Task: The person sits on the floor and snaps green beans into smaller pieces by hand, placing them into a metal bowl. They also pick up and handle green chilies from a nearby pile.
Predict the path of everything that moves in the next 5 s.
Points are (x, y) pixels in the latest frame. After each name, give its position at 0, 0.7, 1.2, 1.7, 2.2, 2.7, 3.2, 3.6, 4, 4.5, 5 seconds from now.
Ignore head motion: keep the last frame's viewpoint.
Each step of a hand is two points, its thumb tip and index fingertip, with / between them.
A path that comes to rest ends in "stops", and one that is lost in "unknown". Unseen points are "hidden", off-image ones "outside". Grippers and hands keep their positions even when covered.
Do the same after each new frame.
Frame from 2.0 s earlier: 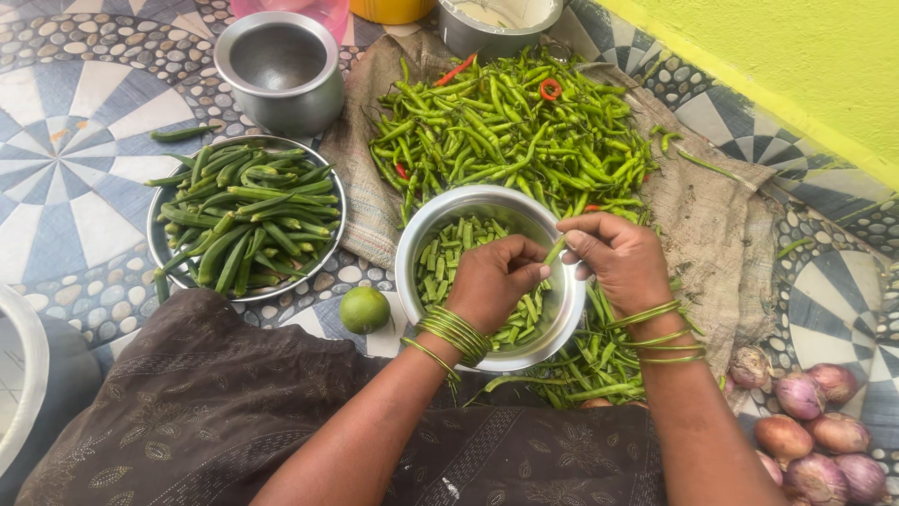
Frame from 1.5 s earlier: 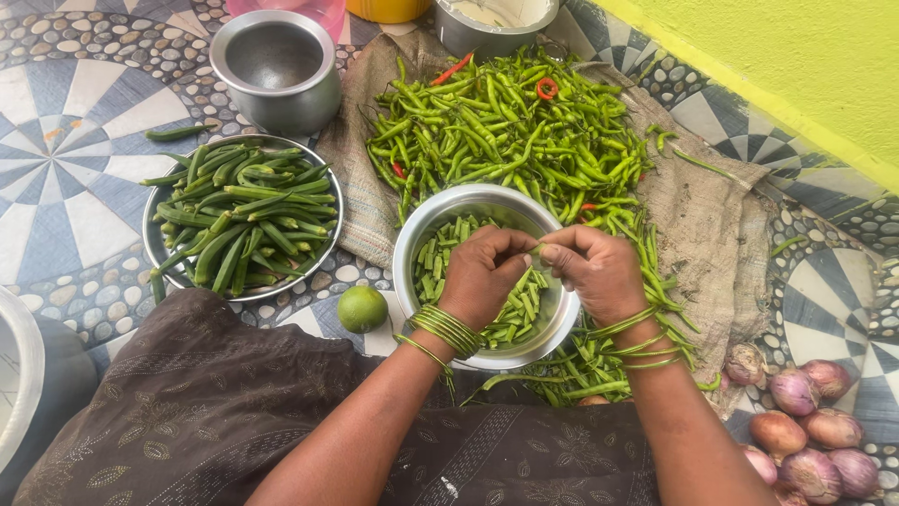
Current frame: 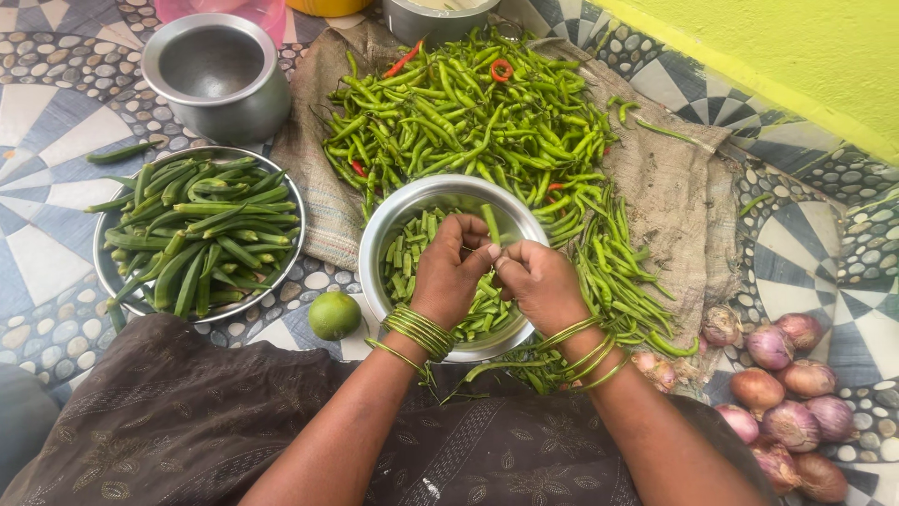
green bean: (492, 229) (474, 273) (495, 269) (485, 271) (435, 236) (443, 245) hidden hidden hidden hidden hidden
green bean: hidden hidden hidden hidden hidden (586, 229) (501, 235) (501, 245) (506, 249) (482, 222) (476, 242)
left hand: (497, 248)/(484, 232) (472, 262)/(468, 265) (492, 281)/(488, 279) (486, 272)/(478, 271) (437, 232)/(438, 218) (467, 241)/(463, 223) (501, 254)/(494, 247) (507, 262)/(501, 255) (505, 259)/(504, 248) (476, 229)/(490, 230) (456, 232)/(451, 189)
right hand: (498, 258)/(496, 267) (488, 295)/(484, 288) (505, 270)/(495, 237) (491, 275)/(499, 270) (540, 265)/(534, 259) (572, 257)/(589, 264) (517, 242)/(521, 223) (502, 252)/(505, 224) (514, 250)/(513, 258) (489, 362)/(481, 361) (487, 292)/(493, 296)

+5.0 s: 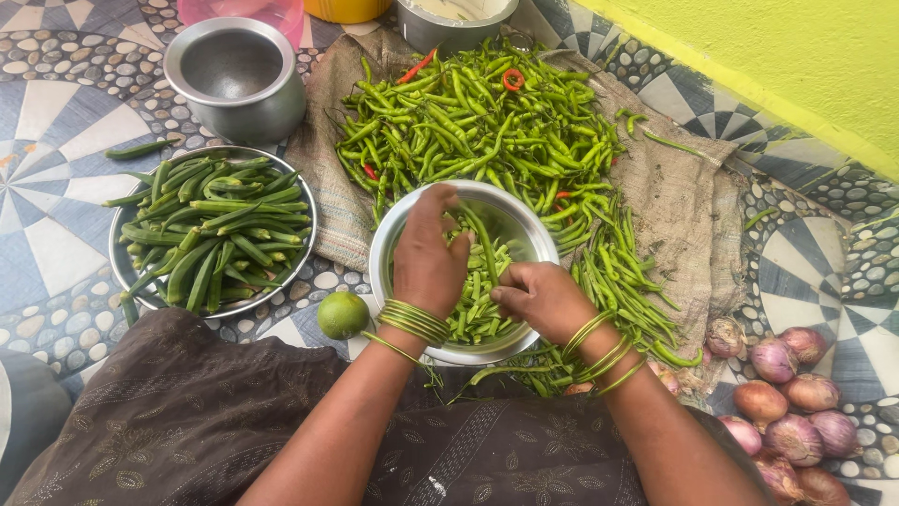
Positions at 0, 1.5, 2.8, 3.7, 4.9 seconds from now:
green bean: (485, 246) (486, 259) (513, 258) (497, 259) (429, 218)
left hand: (466, 235)/(461, 193) (479, 238)/(475, 235) (506, 269)/(503, 269) (489, 272)/(483, 252) (423, 213)/(411, 210)
right hand: (493, 295)/(499, 299) (494, 282)/(497, 283) (525, 255)/(524, 259) (505, 278)/(505, 252) (497, 259)/(492, 248)

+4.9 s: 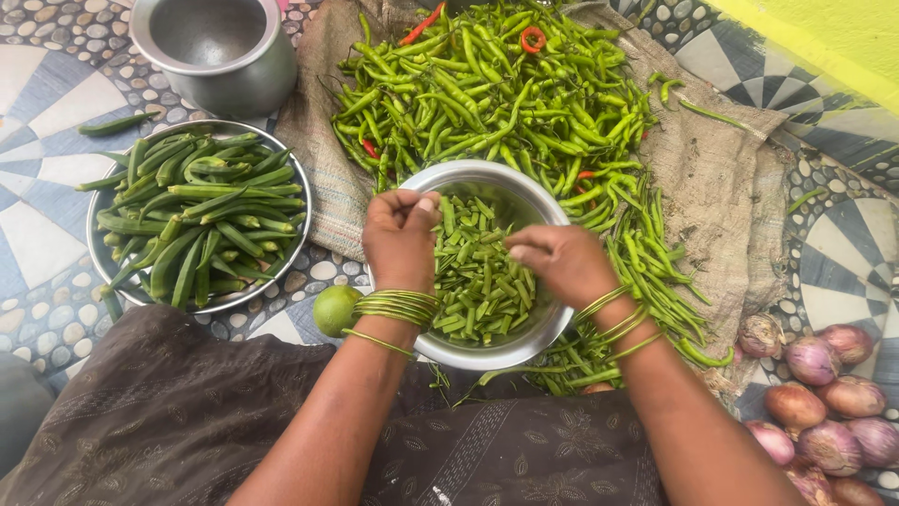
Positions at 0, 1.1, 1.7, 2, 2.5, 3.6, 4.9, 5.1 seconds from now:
green bean: hidden (627, 220) (552, 239) (548, 238) (543, 240) (535, 249) (522, 253) (538, 253)
left hand: (431, 199)/(417, 195) (511, 320)/(513, 291) (536, 262)/(538, 241) (543, 256)/(545, 234) (533, 251)/(529, 235) (529, 255)/(520, 244) (530, 265)/(512, 242) (528, 262)/(523, 247)
right hand: (513, 253)/(508, 240) (655, 229)/(655, 223) (581, 232)/(572, 218) (561, 227)/(582, 196) (559, 239)/(562, 235) (534, 255)/(528, 244) (540, 244)/(532, 261) (551, 239)/(552, 261)

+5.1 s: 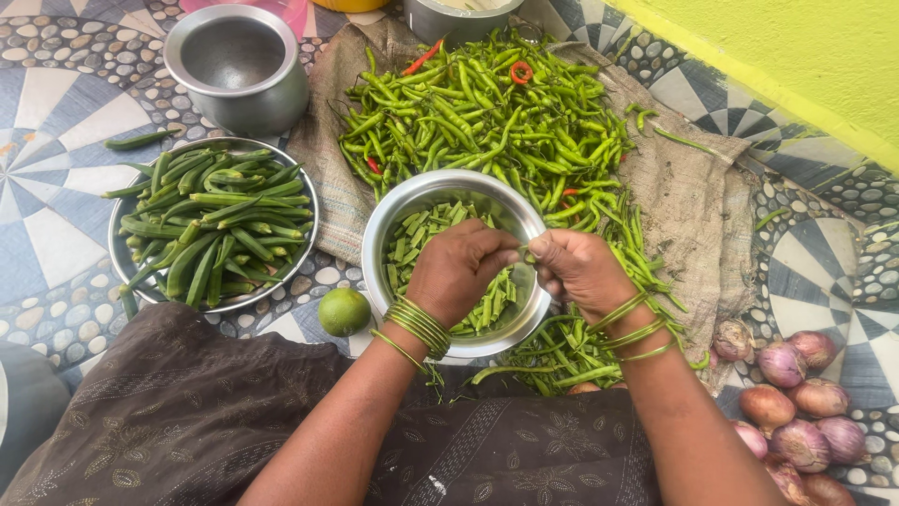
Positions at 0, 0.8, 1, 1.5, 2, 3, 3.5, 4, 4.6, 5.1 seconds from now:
green bean: (524, 253) (520, 242) (517, 245) (471, 201) (508, 242) (520, 267) (446, 238) (436, 236) (447, 240) (449, 242)
green bean: hidden hidden hidden hidden hidden hidden hidden (638, 274) (650, 274) (664, 259)
green chili: hidden hidden hidden hidden hidden hidden hidden (644, 224) (680, 265) (671, 259)
left hand: (515, 260)/(510, 247) (506, 253)/(505, 242) (509, 251)/(511, 244) (465, 220)/(464, 207) (500, 247)/(501, 237) (503, 275)/(503, 276) (452, 242)/(447, 229) (452, 238)/(443, 228) (460, 243)/(452, 233) (464, 242)/(457, 233)
right hand: (535, 242)/(537, 262) (541, 243)/(534, 244) (534, 247)/(524, 249) (450, 354)/(450, 357) (492, 265)/(513, 223) (526, 271)/(528, 283) (615, 245)/(612, 235) (635, 252)/(642, 244) (699, 254)/(705, 251) (702, 249)/(705, 239)

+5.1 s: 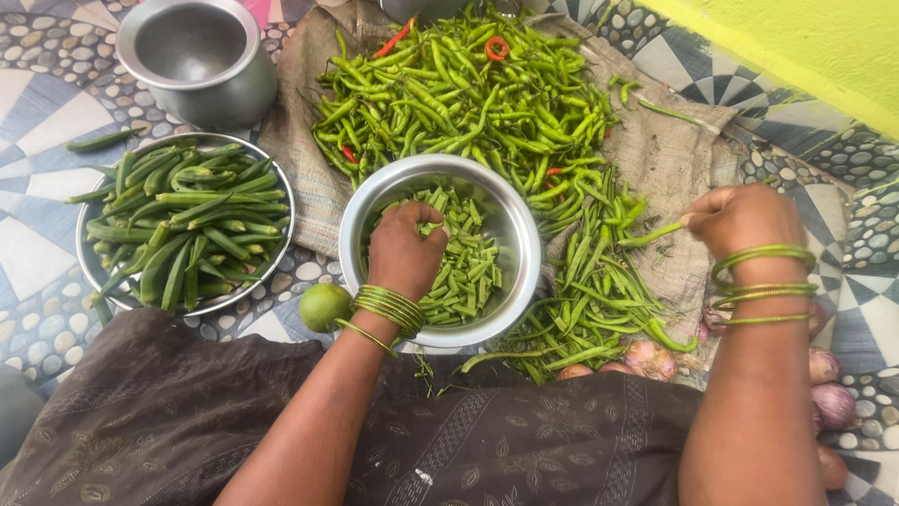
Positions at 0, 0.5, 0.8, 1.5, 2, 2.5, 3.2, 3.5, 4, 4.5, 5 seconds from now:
green bean: (652, 235) (521, 231) (509, 220) (445, 187) (454, 214) (494, 228) (459, 199) (500, 235) (503, 226) (554, 224) (498, 229)
green chili: (658, 235) (645, 227) (636, 222) stops
left hand: (445, 228)/(437, 219) (513, 253)/(519, 232) (502, 240)/(506, 219) (441, 204)/(447, 192) (445, 205)/(440, 194) (491, 235)/(491, 228) (464, 206)/(449, 205) (495, 242)/(493, 227) (499, 238)/(492, 227) (457, 206)/(449, 220) (496, 246)/(499, 227)
right hand: (690, 223)/(693, 212) (537, 220)/(544, 210) (522, 217)/(523, 201) (487, 340)/(470, 335) (482, 257)/(489, 253) (501, 228)/(507, 229) (459, 315)/(463, 309) (509, 220)/(503, 217) (493, 224)/(493, 223) (559, 195)/(546, 222) (506, 218)/(505, 205)

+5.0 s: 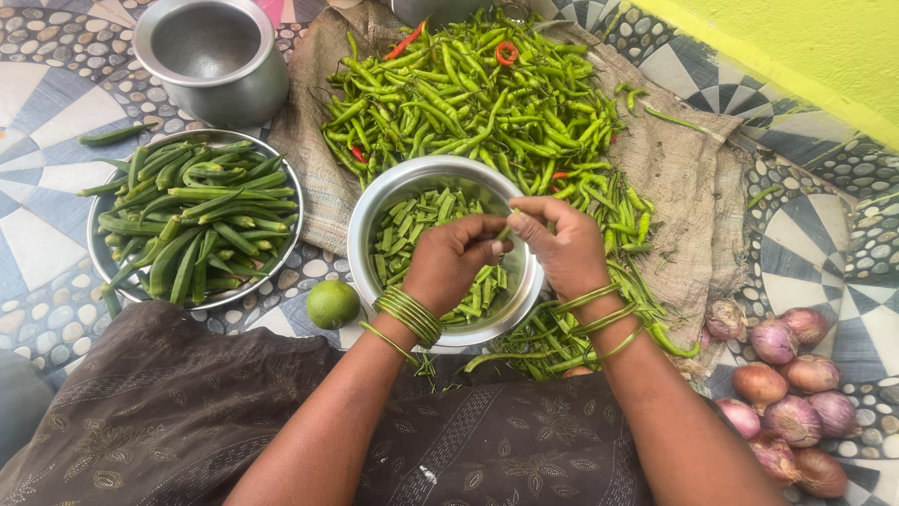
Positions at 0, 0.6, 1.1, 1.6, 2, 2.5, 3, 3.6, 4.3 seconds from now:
green bean: (506, 231) (492, 219) (443, 226) hidden hidden hidden hidden hidden hidden
green bean: hidden hidden hidden hidden (608, 225) (504, 217) (434, 237) (487, 231) (370, 165)
left hand: (504, 247)/(507, 229) (485, 230)/(480, 229) (451, 235)/(440, 223) (449, 236)/(432, 217) (478, 237)/(471, 212) (507, 218)/(512, 217) (411, 200)/(426, 199) (471, 235)/(477, 212) (368, 170)/(373, 161)
right hand: (513, 220)/(513, 207) (522, 230)/(519, 257) (601, 205)/(599, 196) (590, 240)/(597, 230) (618, 222)/(619, 220) (507, 211)/(523, 211) (450, 323)/(460, 309) (489, 246)/(497, 238) (441, 337)/(449, 328)

